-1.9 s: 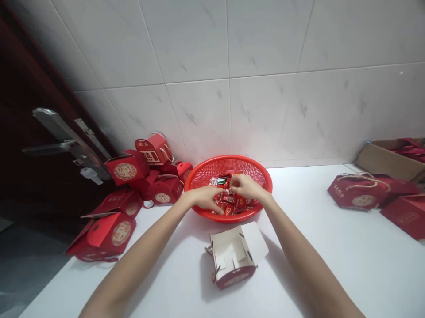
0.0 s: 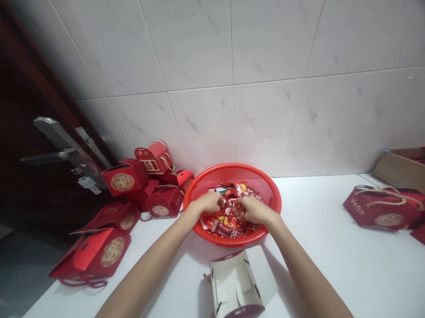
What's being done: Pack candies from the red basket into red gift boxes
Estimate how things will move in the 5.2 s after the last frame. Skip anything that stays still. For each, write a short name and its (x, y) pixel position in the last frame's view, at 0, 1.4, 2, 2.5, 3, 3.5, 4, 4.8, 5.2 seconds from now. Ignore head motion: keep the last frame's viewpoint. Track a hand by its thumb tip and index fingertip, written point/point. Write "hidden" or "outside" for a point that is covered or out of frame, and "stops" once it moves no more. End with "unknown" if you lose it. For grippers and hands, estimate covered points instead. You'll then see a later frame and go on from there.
handful of red wrapped candies: (234, 208) (252, 188) (253, 188) (253, 187) (253, 186) (255, 186) (256, 185) stops
left hand: (214, 210)/(223, 213) (213, 203)/(217, 204) (217, 224)/(223, 213) (236, 215)/(226, 212) (229, 193)/(224, 197) (223, 189)/(222, 184) (246, 206)/(249, 200) (244, 173)/(242, 175) (245, 178)/(247, 175)
right hand: (242, 220)/(233, 209) (246, 189)/(247, 183) (246, 190)/(247, 184) (247, 190)/(247, 183) (248, 187)/(249, 180) (249, 187)/(251, 180) unknown

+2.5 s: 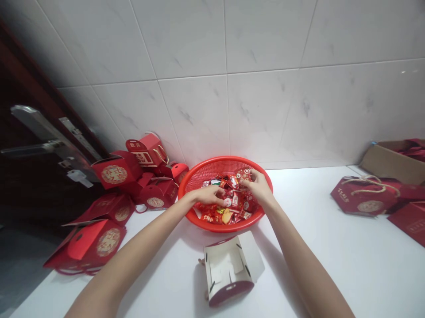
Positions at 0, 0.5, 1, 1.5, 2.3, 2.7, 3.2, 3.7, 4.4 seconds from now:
left hand: (229, 205)/(219, 203) (223, 185)/(218, 188) (217, 181)/(217, 176) (239, 197)/(242, 191) (237, 164)/(235, 167) (238, 170)/(240, 167) (245, 175)/(235, 176) (246, 181)/(232, 178) (246, 174)/(240, 174)

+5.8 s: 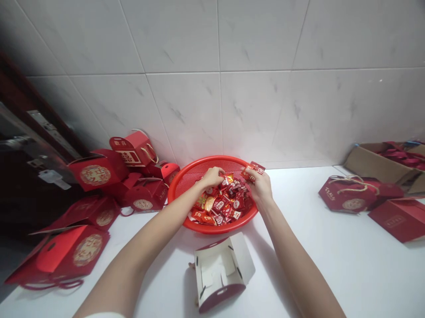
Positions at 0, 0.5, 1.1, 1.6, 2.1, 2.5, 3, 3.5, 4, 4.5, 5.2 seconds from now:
left hand: (220, 180)/(225, 174) (217, 175)/(221, 175) (235, 192)/(240, 189) (229, 170)/(236, 167) (226, 172)/(239, 168) (238, 171)/(238, 164) (232, 169)/(234, 170) (225, 199)/(227, 195) (219, 192)/(219, 187) (205, 180)/(210, 180) (226, 178)/(231, 176)

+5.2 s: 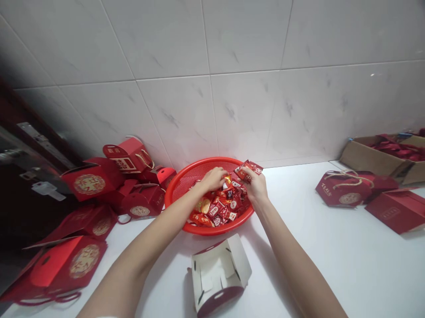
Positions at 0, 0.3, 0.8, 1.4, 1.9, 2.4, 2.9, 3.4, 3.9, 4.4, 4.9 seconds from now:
handful of red wrapped candies: (248, 171) (249, 171) (248, 171) (245, 170) (243, 172) (243, 172) (243, 172) (243, 173) (235, 173) (233, 171) (235, 168)
left hand: (222, 180)/(228, 177) (234, 186)/(240, 185) (233, 188)/(235, 189) (231, 168)/(233, 167) (220, 178)/(223, 172) (232, 209)/(241, 201) (226, 192)/(226, 195) (222, 176)/(226, 176) (218, 168)/(224, 166) (220, 168)/(218, 154) (201, 253)/(213, 247)
right hand: (241, 168)/(244, 168) (242, 167)/(245, 168) (242, 167)/(245, 168) (241, 167)/(242, 165) (239, 169)/(241, 167) (240, 168)/(243, 167) (240, 167)/(242, 167) (239, 168)/(242, 169) (233, 172)/(235, 170) (231, 172)/(232, 168) (231, 170)/(228, 165)

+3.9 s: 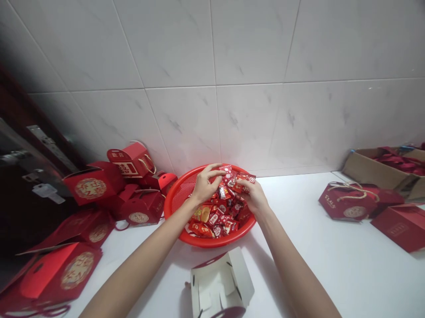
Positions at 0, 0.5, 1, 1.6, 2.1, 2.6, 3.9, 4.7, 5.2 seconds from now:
red gift box with rope handles: (218, 287) (218, 287) (218, 287) (223, 301) (221, 305) (224, 305) outside (232, 311) (230, 301)
handful of red wrapped candies: (238, 181) (236, 179) (239, 177) (226, 270) (220, 290) (218, 305) outside outside (225, 300)
left hand: (221, 175)/(227, 174) (223, 175)/(221, 162) (203, 267)/(215, 261) outside/(221, 283) outside/(219, 285) outside/(215, 287) outside/(221, 314) outside/(225, 301) outside/(225, 264)
right hand: (236, 180)/(238, 178) (234, 181)/(235, 176) (235, 179)/(232, 173) (231, 283)/(218, 276) (225, 297)/(223, 288) (226, 303)/(220, 298) (244, 312)/outside (240, 317)/outside (257, 279)/(260, 281)

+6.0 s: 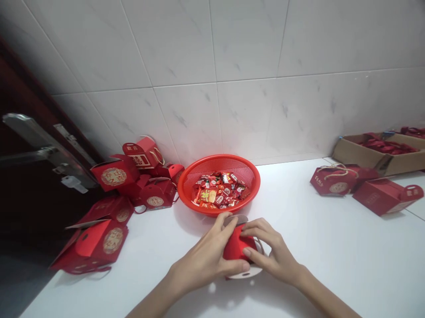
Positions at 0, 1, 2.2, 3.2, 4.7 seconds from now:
red gift box with rope handles: (242, 247) (239, 250) (242, 251) (261, 245) (254, 236)
left hand: (247, 267)/(247, 227) (239, 248)/(240, 214) (237, 248)/(235, 228) (249, 215)/(256, 212) (252, 225)/(248, 230)
right hand: (244, 248)/(240, 238) (253, 250)/(250, 220) (258, 253)/(247, 239) (247, 218)/(243, 210) (250, 221)/(242, 208)

